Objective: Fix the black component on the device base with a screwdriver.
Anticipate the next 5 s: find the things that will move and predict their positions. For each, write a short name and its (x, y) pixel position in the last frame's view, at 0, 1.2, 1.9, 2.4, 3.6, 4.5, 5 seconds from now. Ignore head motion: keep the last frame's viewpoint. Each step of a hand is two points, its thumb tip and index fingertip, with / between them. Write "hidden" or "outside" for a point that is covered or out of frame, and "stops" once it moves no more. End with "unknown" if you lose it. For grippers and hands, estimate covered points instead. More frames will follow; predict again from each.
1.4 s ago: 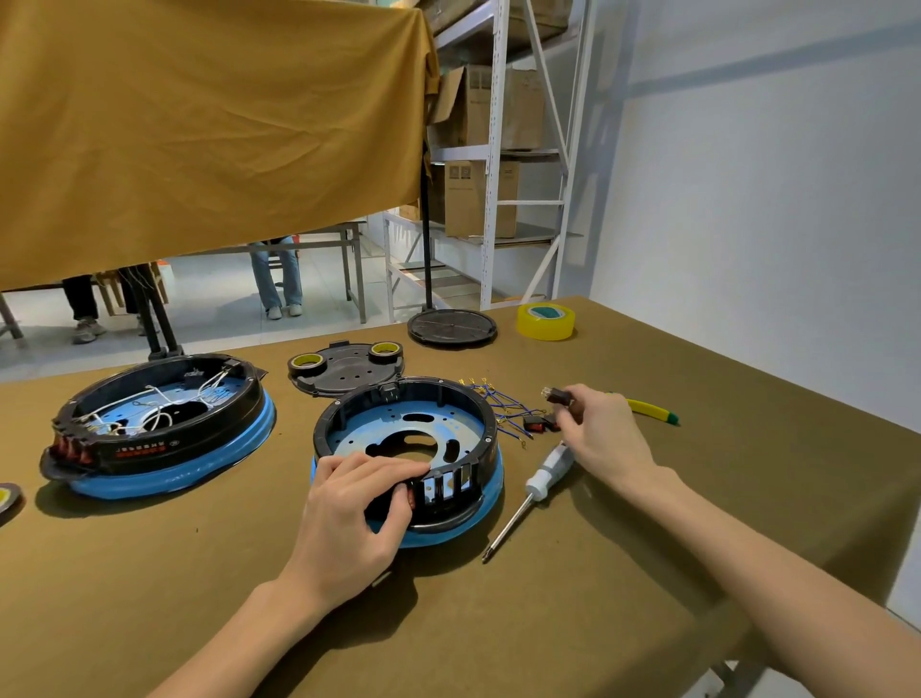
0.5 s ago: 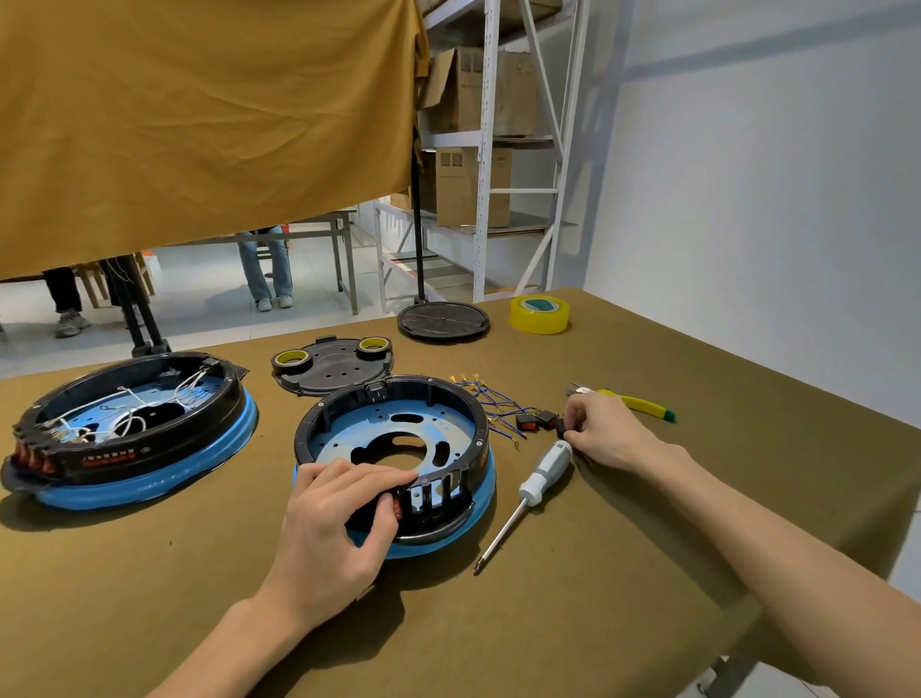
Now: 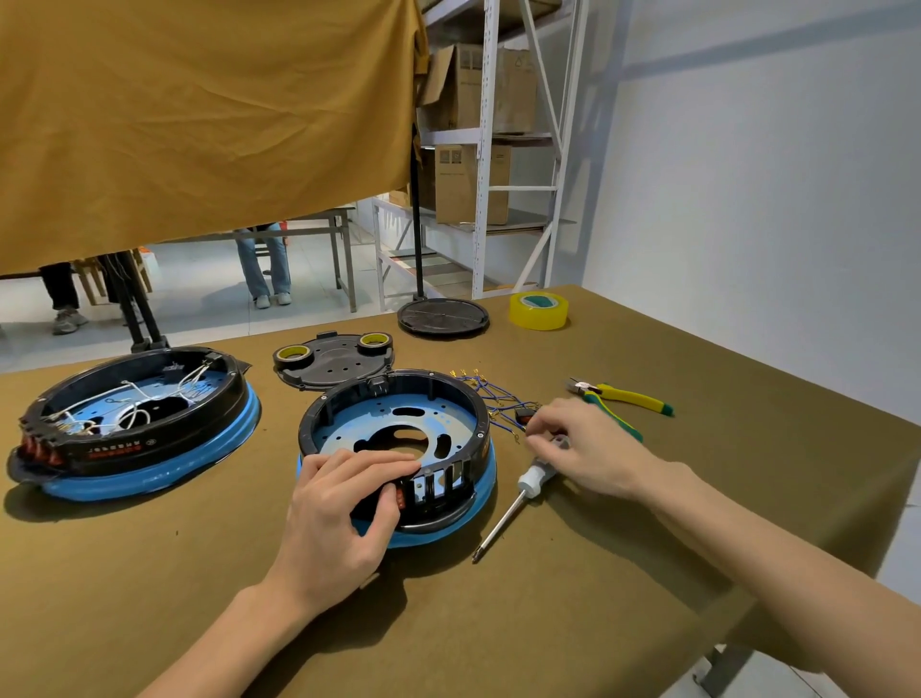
white and gray screwdriver: (528, 488) (501, 475) (506, 476) (506, 488) stops
left hand: (394, 485)/(417, 460) (396, 499)/(402, 468) (423, 497)/(414, 472) (423, 496)/(415, 477) (422, 493)/(420, 472) (425, 496)/(424, 471) (425, 502)/(425, 472)
right hand: (528, 435)/(527, 438) (490, 439)/(521, 476) (484, 441)/(533, 475) (476, 487)/(515, 499) (473, 487)/(504, 508) (473, 494)/(511, 508) (475, 493)/(514, 500)

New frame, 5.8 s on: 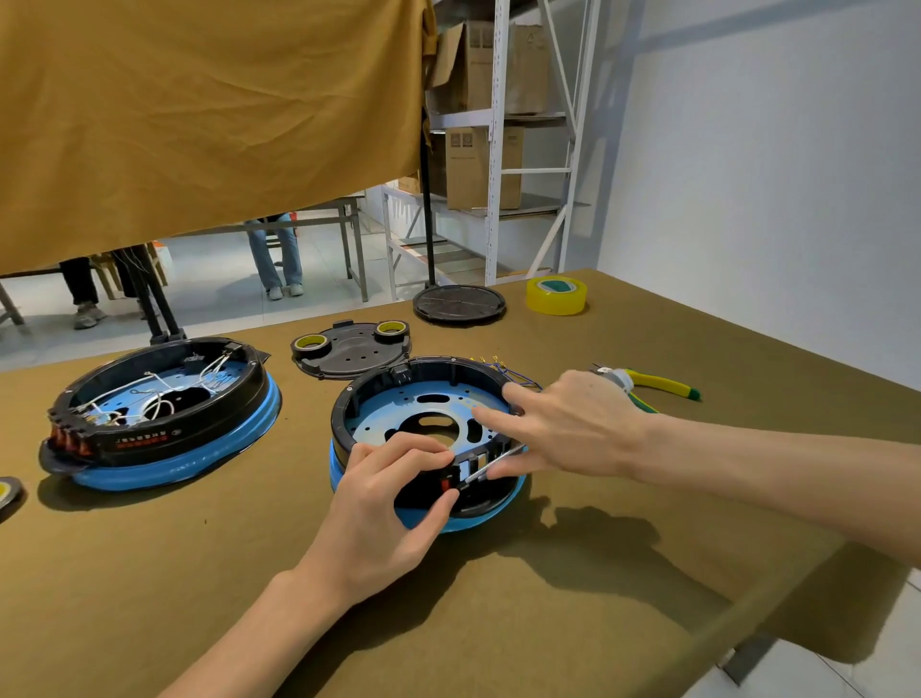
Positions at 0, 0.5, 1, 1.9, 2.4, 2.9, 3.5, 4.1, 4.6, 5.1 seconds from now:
white and gray screwdriver: (528, 442) (530, 429) (516, 430) (543, 418) (533, 423) (506, 391) (547, 445) (551, 467) (536, 441) (540, 434)
left hand: (456, 499)/(454, 463) (450, 499)/(452, 461) (448, 500)/(453, 463) (434, 493)/(446, 452) (441, 493)/(450, 462) (437, 495)/(450, 461) (436, 492)/(446, 476) (439, 494)/(452, 462) (438, 487)/(450, 462) (434, 484)/(448, 462)
right hand: (489, 473)/(486, 410) (486, 465)/(500, 427) (482, 457)/(502, 439) (505, 447)/(533, 423) (490, 453)/(533, 426) (468, 455)/(524, 393) (497, 460)/(552, 455) (489, 480)/(545, 482) (473, 468)/(495, 424) (480, 460)/(506, 438)

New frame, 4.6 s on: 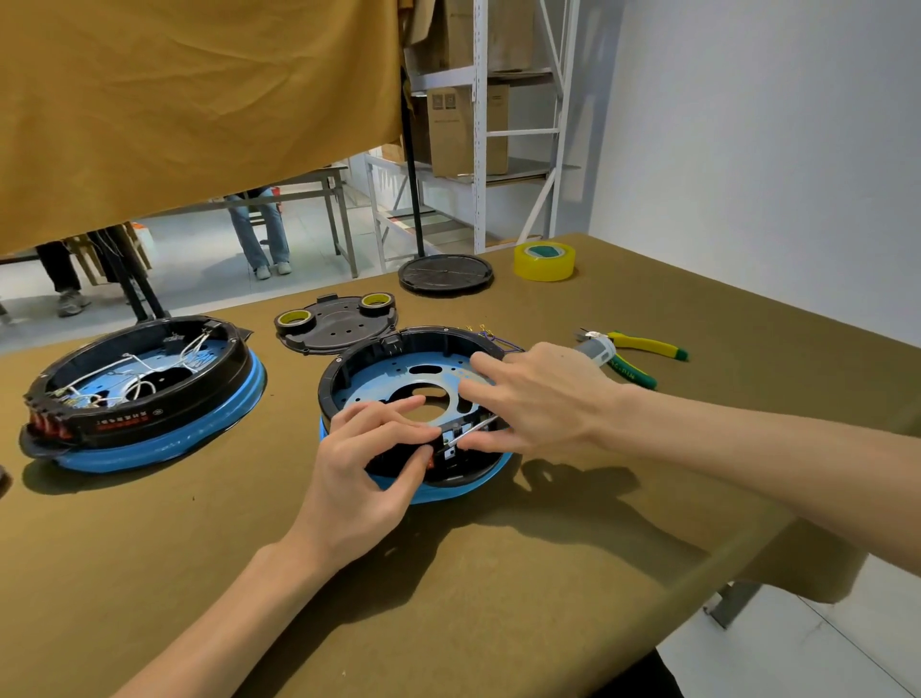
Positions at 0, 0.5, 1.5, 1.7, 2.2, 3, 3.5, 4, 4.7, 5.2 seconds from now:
white and gray screwdriver: (520, 404) (523, 397) (520, 406) (519, 405) (511, 408) (510, 405) (552, 435) (560, 474) (551, 441) (551, 441)
black and red rocker switch: (432, 459) (432, 459) (432, 459) (432, 459) (432, 459) (433, 453) (437, 448) (436, 448) (439, 447) (497, 410)
left hand: (423, 454)/(433, 429) (419, 452)/(431, 429) (412, 461)/(426, 439) (414, 457)/(433, 421) (409, 453)/(432, 422) (418, 451)/(439, 416) (420, 455)/(440, 417) (416, 456)/(437, 417) (425, 454)/(438, 421) (405, 449)/(433, 418)
right hand: (456, 434)/(479, 390) (462, 426)/(491, 404) (438, 437)/(508, 418) (444, 439)/(495, 413) (450, 439)/(484, 413) (456, 435)/(491, 405) (506, 445)/(521, 390) (511, 443)/(519, 417) (421, 461)/(448, 453) (486, 410)/(518, 421)

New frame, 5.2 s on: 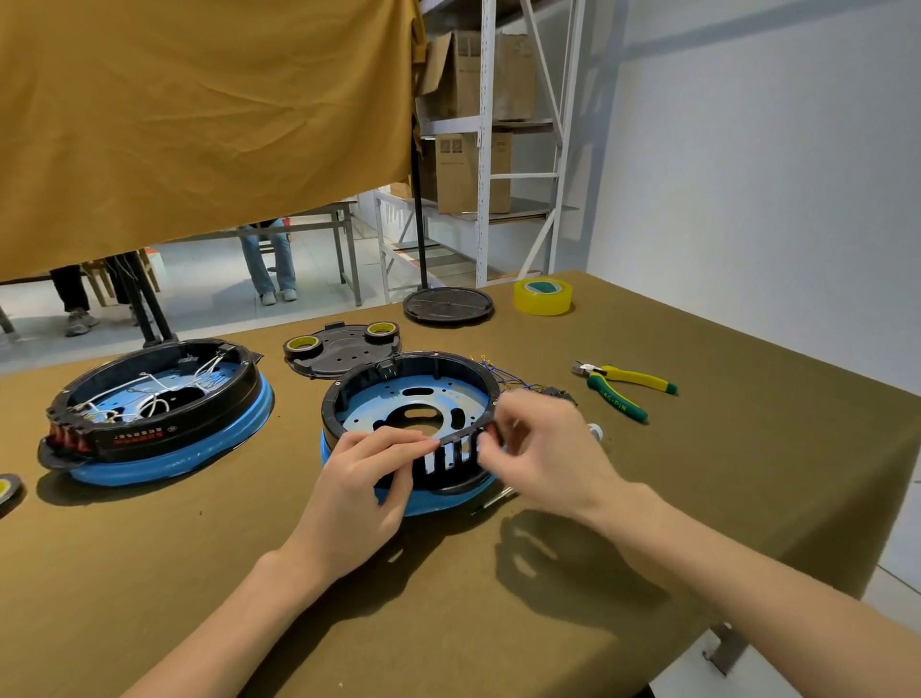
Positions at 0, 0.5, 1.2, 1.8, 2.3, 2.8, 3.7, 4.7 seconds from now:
round black and blue device base: (413, 429) (412, 428) (413, 427) (413, 428) (413, 436) (417, 456) (395, 465) (416, 453)
white and gray screwdriver: (543, 471) (543, 471) (543, 471) (548, 457) (574, 449) stops
black and red rocker switch: (494, 433) (546, 402) (538, 397) (544, 410) stops
black power socket: (387, 368) (387, 368) (387, 368) (387, 368) (387, 368) (387, 368) hidden (410, 468)
left hand: (405, 471)/(434, 441) (407, 474)/(432, 443) (406, 473)/(432, 444) (412, 475)/(433, 444) (420, 468)/(433, 451) (454, 500)/(430, 489) (327, 427)/(350, 470) (404, 491)/(412, 461)
right hand: (484, 434)/(513, 445) (557, 407)/(549, 405) (525, 404)/(537, 394) (526, 448)/(543, 453) (506, 398)/(505, 388) (523, 415)/(519, 412) (461, 417)/(478, 400) (423, 488)/(420, 464)

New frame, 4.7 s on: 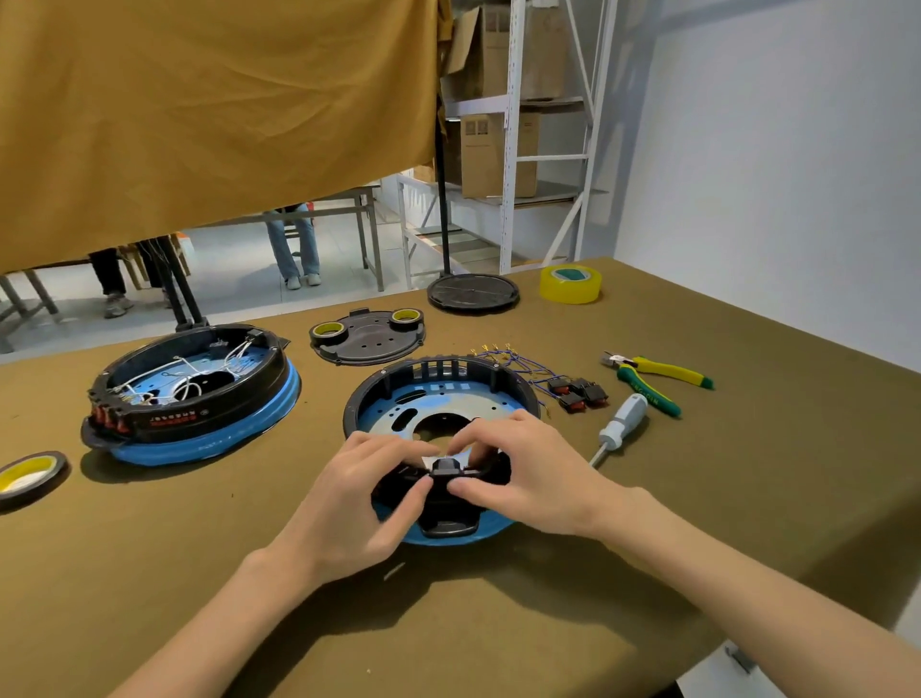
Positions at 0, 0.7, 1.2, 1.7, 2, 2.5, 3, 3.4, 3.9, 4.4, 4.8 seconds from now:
white and gray screwdriver: (607, 445) (607, 445) (607, 445) (607, 445) (609, 444) (594, 458) (598, 484) (565, 484) (558, 455) (555, 437) (541, 428)
black power socket: (446, 468) (440, 467) (437, 469) (464, 459) (478, 456) (508, 450) (512, 456) (508, 454) (504, 447) (508, 441) (499, 436)
left hand: (431, 483)/(439, 452) (436, 488)/(437, 462) (436, 488)/(441, 459) (472, 466)/(472, 426) (482, 452)/(478, 434) (487, 442)/(494, 418) (486, 437)/(489, 424) (486, 437)/(489, 423) (484, 438)/(489, 419) stops
right hand: (450, 480)/(447, 455) (466, 466)/(443, 443) (469, 460)/(446, 438) (534, 410)/(521, 394) (601, 447)/(585, 438) (577, 455)/(583, 460) (569, 477)/(578, 490) (525, 469)/(545, 489) (518, 448)/(548, 462) (511, 438)/(535, 432) (499, 436)/(539, 427)

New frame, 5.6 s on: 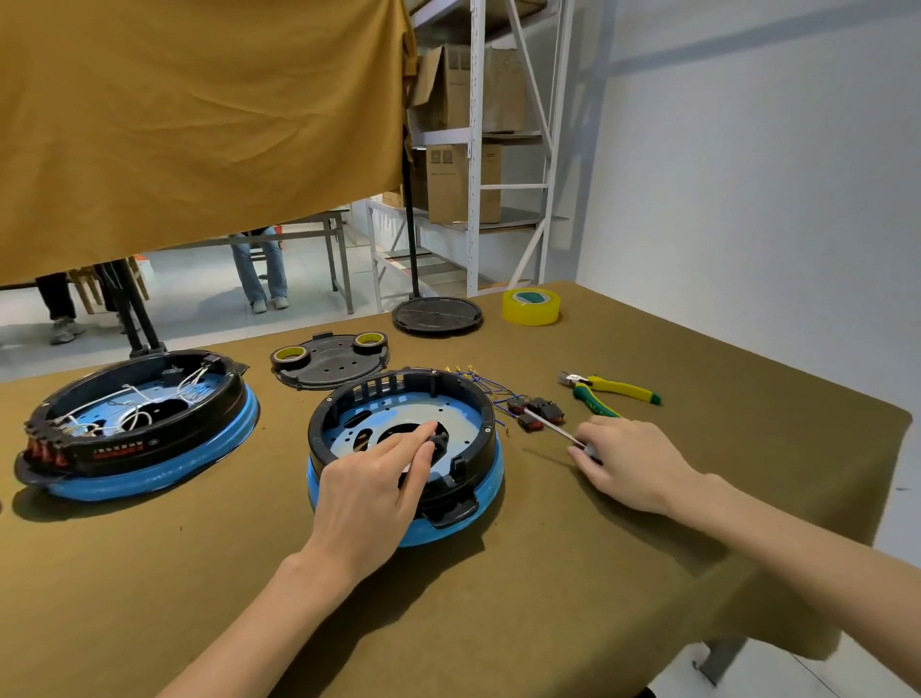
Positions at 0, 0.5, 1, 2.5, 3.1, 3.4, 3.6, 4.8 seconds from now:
round black and blue device base: (404, 452) (406, 451) (407, 451) (395, 467) (412, 468) (404, 480) (409, 481) (398, 415)
white and gray screwdriver: (589, 449) (577, 456) (564, 464) stops
black power socket: (437, 443) (437, 436) (549, 412) hidden hidden hidden hidden hidden
left hand: (428, 445)/(434, 422) (422, 432)/(434, 405) (432, 456)/(440, 463) (379, 498)/(381, 465) (356, 464)/(322, 403) (328, 451)/(319, 400) (372, 472)/(337, 402) (321, 336)/(348, 395)
right hand: (569, 444)/(585, 452) (445, 438)/(441, 431) (557, 404)/(560, 404) (483, 426)/(469, 409) (435, 406)/(430, 371) (443, 426)/(444, 389) (434, 419)/(434, 377) (484, 392)/(458, 321)

